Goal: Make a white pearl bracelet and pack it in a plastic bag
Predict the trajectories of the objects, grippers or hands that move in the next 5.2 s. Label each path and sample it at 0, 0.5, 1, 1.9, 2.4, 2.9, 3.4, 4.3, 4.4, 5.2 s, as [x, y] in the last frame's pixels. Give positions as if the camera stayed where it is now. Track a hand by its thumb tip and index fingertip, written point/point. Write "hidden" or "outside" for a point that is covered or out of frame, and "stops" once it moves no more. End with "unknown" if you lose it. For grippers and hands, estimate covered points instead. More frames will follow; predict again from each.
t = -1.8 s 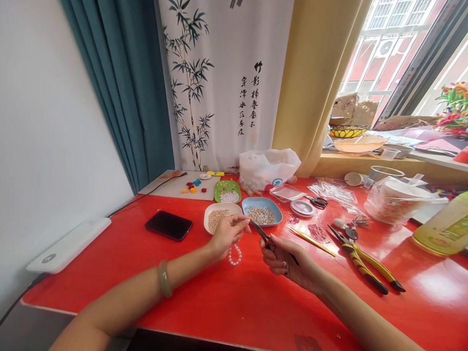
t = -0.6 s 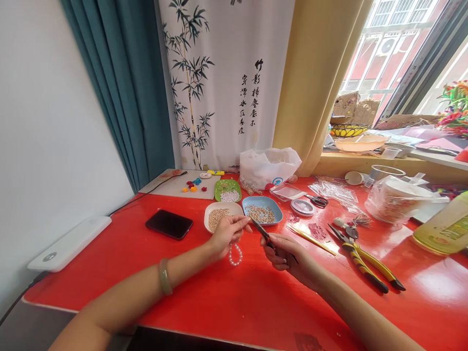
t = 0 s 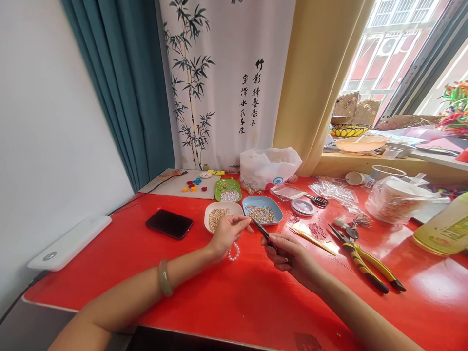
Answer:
right hand: [269, 236]/[265, 246] [263, 240]/[263, 248] [268, 243]/[266, 249] [271, 244]/[267, 241] [271, 245]/[267, 242] [269, 244]/[265, 240] [271, 244]/[267, 243] [270, 243]/[264, 236] stops

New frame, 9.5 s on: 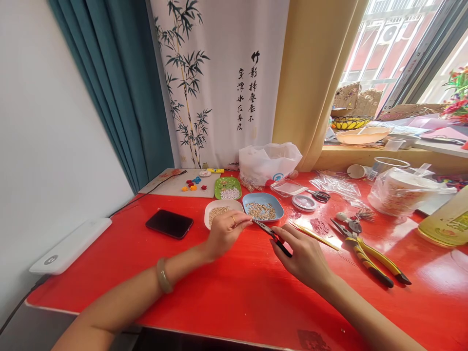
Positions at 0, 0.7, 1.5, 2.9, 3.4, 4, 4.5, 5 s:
right hand: [276, 239]/[270, 232] [277, 241]/[269, 237] [270, 242]/[265, 242] [271, 241]/[266, 236] [271, 244]/[267, 244] stops

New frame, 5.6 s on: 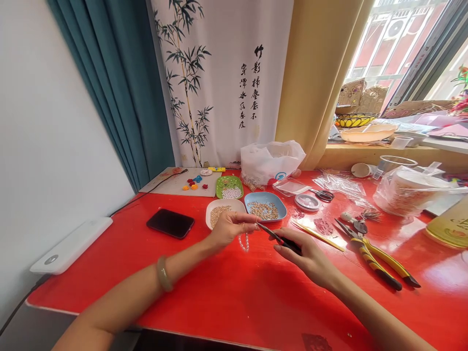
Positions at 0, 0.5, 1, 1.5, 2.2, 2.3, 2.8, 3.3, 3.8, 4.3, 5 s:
black-handled pliers: [279, 239] [280, 240] [282, 240] [282, 239] [278, 239] [276, 239] [274, 238] [282, 232] [271, 247] [274, 254] [274, 254]
white pearl bracelet: [244, 241] [244, 240] [243, 241] [246, 241] [243, 238] [244, 239] [244, 243] [242, 242] [246, 247] [248, 250] [254, 250]
left hand: [257, 226]/[259, 220] [257, 227]/[260, 221] [257, 228]/[260, 222] [257, 226]/[257, 222] [258, 226]/[255, 223] [257, 225]/[254, 223] [258, 225]/[255, 223] [260, 225]/[257, 221] [262, 226]/[258, 222] [265, 235]/[259, 231] [261, 250]/[277, 251]
right hand: [274, 245]/[271, 243] [275, 245]/[272, 245] [276, 245]/[272, 245] [278, 243]/[275, 245] [277, 243]/[275, 248] [275, 244]/[274, 248] [277, 243]/[272, 243] [283, 240]/[276, 228] [279, 257]/[264, 243] [271, 256]/[262, 244] [271, 246]/[270, 251]

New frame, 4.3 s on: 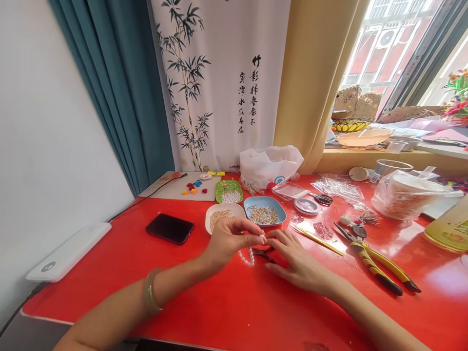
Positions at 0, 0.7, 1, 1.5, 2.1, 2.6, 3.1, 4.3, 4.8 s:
white pearl bracelet: [247, 255] [253, 255] [256, 254] [259, 254] [258, 256] [255, 256] [249, 267] [261, 274] [262, 278]
left hand: [264, 240]/[258, 235] [260, 255]/[276, 256] [255, 268]/[278, 263] [261, 230]/[264, 232] [256, 232]/[259, 228] [250, 230]/[254, 224] [256, 240]/[258, 237] [265, 251]/[265, 255] [259, 251]/[260, 252]
right hand: [270, 261]/[261, 249] [270, 251]/[269, 256] [272, 254]/[269, 257] [279, 232]/[279, 243] [259, 255]/[252, 253] [256, 255]/[258, 259] [268, 259]/[268, 261] [268, 250]/[268, 257] [260, 209]/[258, 212]

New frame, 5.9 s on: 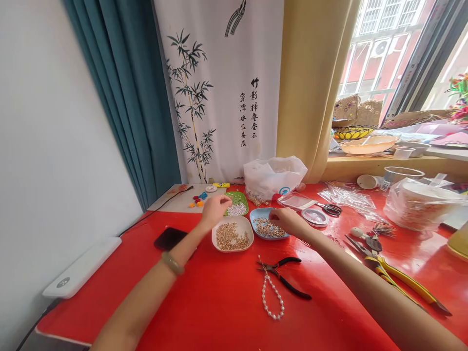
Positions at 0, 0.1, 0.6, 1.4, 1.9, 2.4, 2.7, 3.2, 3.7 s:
left hand: [231, 205]/[232, 205] [226, 204]/[228, 202] [235, 208]/[237, 207] [246, 207]/[244, 207] [267, 233]/[264, 228] [270, 237]/[266, 232] [273, 242]/[268, 235] [269, 239]/[271, 240] [259, 252]/[269, 256]
right hand: [274, 219]/[272, 223] [274, 221]/[272, 224] [271, 220]/[270, 223] [278, 219]/[276, 219] [278, 237]/[274, 239] [280, 240]/[276, 243] [278, 241]/[275, 245] [275, 240]/[269, 239] [273, 247]/[267, 250]

